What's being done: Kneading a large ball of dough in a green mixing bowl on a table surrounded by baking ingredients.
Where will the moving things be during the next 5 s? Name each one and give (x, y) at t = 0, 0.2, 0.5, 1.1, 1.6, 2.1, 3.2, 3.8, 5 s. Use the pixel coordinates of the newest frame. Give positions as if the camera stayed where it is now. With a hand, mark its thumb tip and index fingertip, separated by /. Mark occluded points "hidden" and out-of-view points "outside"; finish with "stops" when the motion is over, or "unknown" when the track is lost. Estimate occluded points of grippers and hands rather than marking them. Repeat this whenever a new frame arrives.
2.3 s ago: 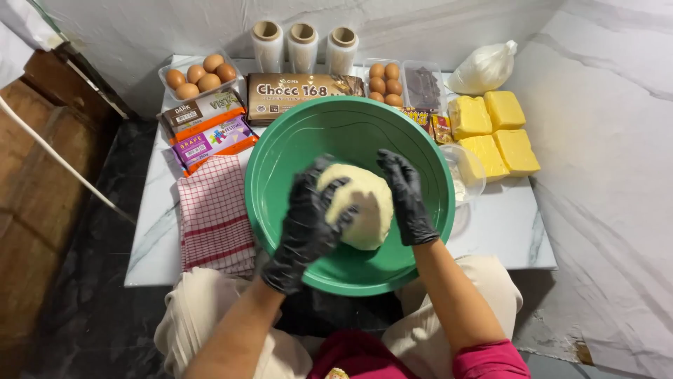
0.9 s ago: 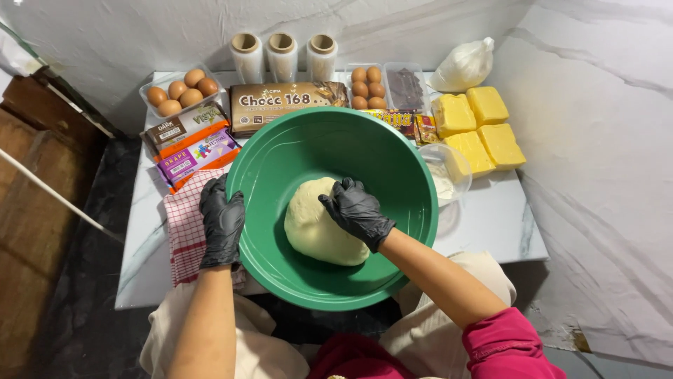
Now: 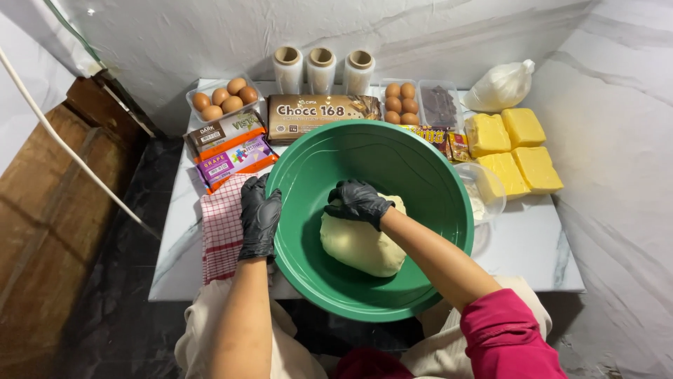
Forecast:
ball of dough: (363, 238) (364, 244) (365, 246) (362, 226) (357, 216) (357, 220) (363, 229) (357, 255) (380, 215)
right hand: (324, 209)/(331, 204) (340, 225)/(341, 212) (373, 251)/(370, 236) (355, 260)/(326, 235) (338, 206)/(332, 180) (347, 166)/(349, 174) (369, 174)/(371, 177) (360, 291)/(347, 240) (410, 212)/(404, 207)

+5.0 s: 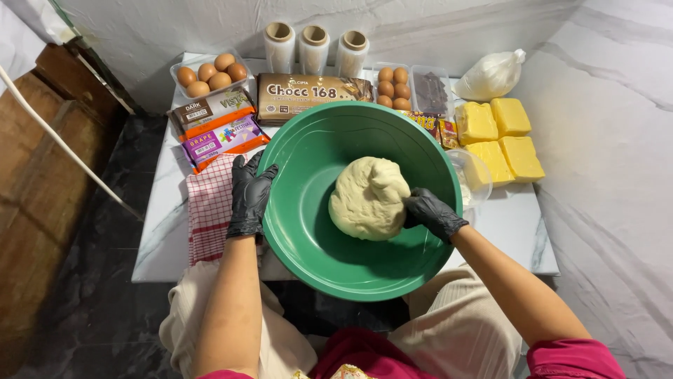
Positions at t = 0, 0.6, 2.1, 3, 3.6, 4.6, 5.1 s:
ball of dough: (369, 199) (324, 181) (337, 191) (364, 195) (343, 208) (363, 221) (366, 220)
left hand: (275, 177)/(255, 159) (278, 174)/(241, 157) (277, 169)/(238, 155) (271, 180)/(255, 169) (273, 179)/(256, 173) (270, 178)/(261, 173) (272, 173)/(263, 168)
right hand: (399, 197)/(394, 192) (365, 148)/(357, 138) (311, 151)/(313, 148) (389, 203)/(392, 208) (370, 182)/(370, 189) (405, 228)/(404, 213) (462, 167)/(463, 164)

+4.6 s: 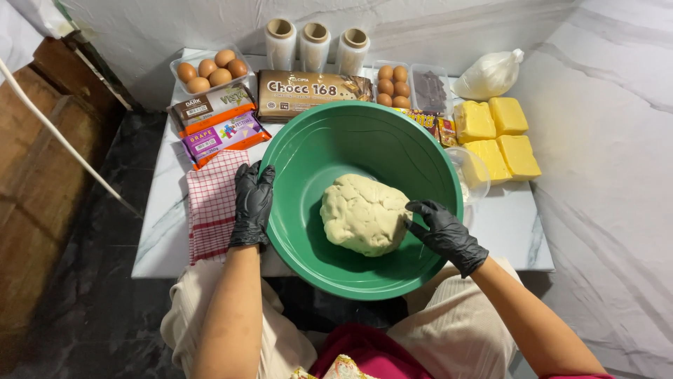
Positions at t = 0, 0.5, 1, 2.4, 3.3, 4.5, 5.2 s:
right hand: (406, 221)/(405, 207) (461, 162)/(462, 160) (450, 177)/(448, 173) (465, 182)/(465, 173) (370, 183)/(362, 175) (407, 167)/(394, 161) (342, 248)/(321, 232)

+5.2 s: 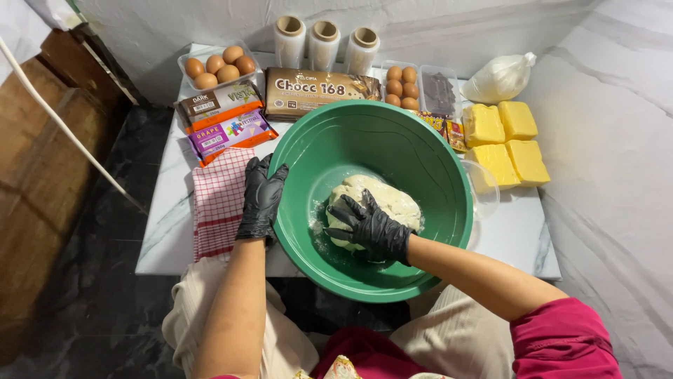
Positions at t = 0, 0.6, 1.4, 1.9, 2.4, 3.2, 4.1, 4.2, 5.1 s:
ball of dough: (374, 213) (358, 194) (349, 221) (365, 199) (365, 204) (367, 212) (363, 228) (365, 229) (362, 209)
right hand: (349, 251)/(328, 234) (346, 145)/(353, 143) (369, 232)/(364, 230) (386, 179)/(390, 178) (319, 188)/(326, 185) (354, 224)/(350, 221) (359, 216)/(355, 209) (368, 232)/(365, 225) (398, 172)/(398, 176)

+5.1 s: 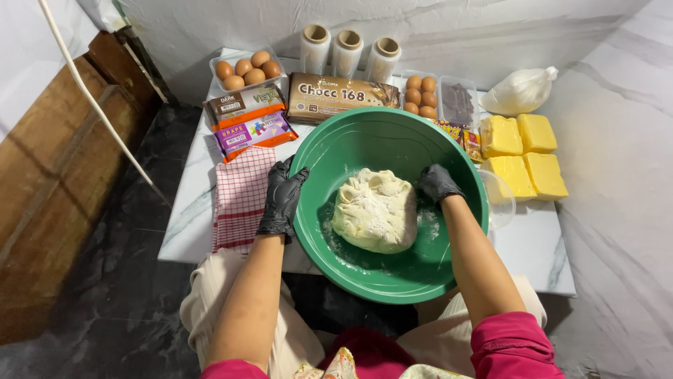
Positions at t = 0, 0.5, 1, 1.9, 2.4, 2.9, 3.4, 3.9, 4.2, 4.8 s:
ball of dough: (374, 211) (358, 222) (379, 205) (351, 201) (355, 213) (378, 223) (361, 211) (376, 214) (386, 218) (374, 208)
right hand: (412, 176)/(412, 179) (364, 229)/(362, 225) (401, 187)/(407, 185) (352, 194)/(347, 200) (341, 181)/(346, 185) (398, 222)/(400, 218) (354, 177)/(352, 176) (357, 202)/(358, 201) (393, 224)/(391, 221) (353, 186)/(357, 176)

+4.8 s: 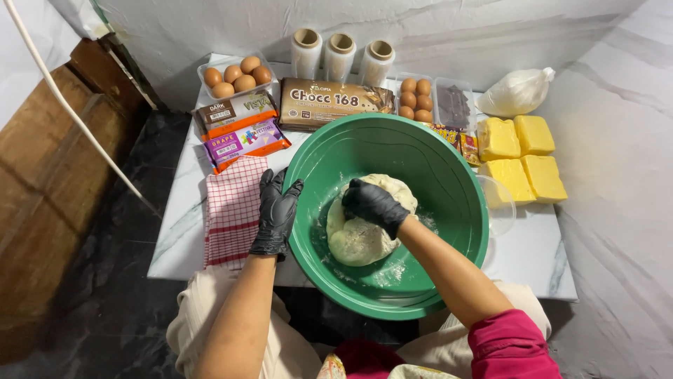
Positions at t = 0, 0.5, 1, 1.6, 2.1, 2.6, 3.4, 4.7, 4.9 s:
ball of dough: (369, 220) (365, 222) (359, 231) (372, 216) (352, 217) (352, 210) (376, 233) (370, 209) (382, 201)
right hand: (347, 198)/(351, 187) (384, 181)/(384, 186) (368, 240)/(364, 235) (415, 206)/(416, 205) (369, 210)/(372, 202) (356, 190)/(360, 186) (378, 248)/(389, 251) (336, 226)/(333, 212) (388, 200)/(387, 184)

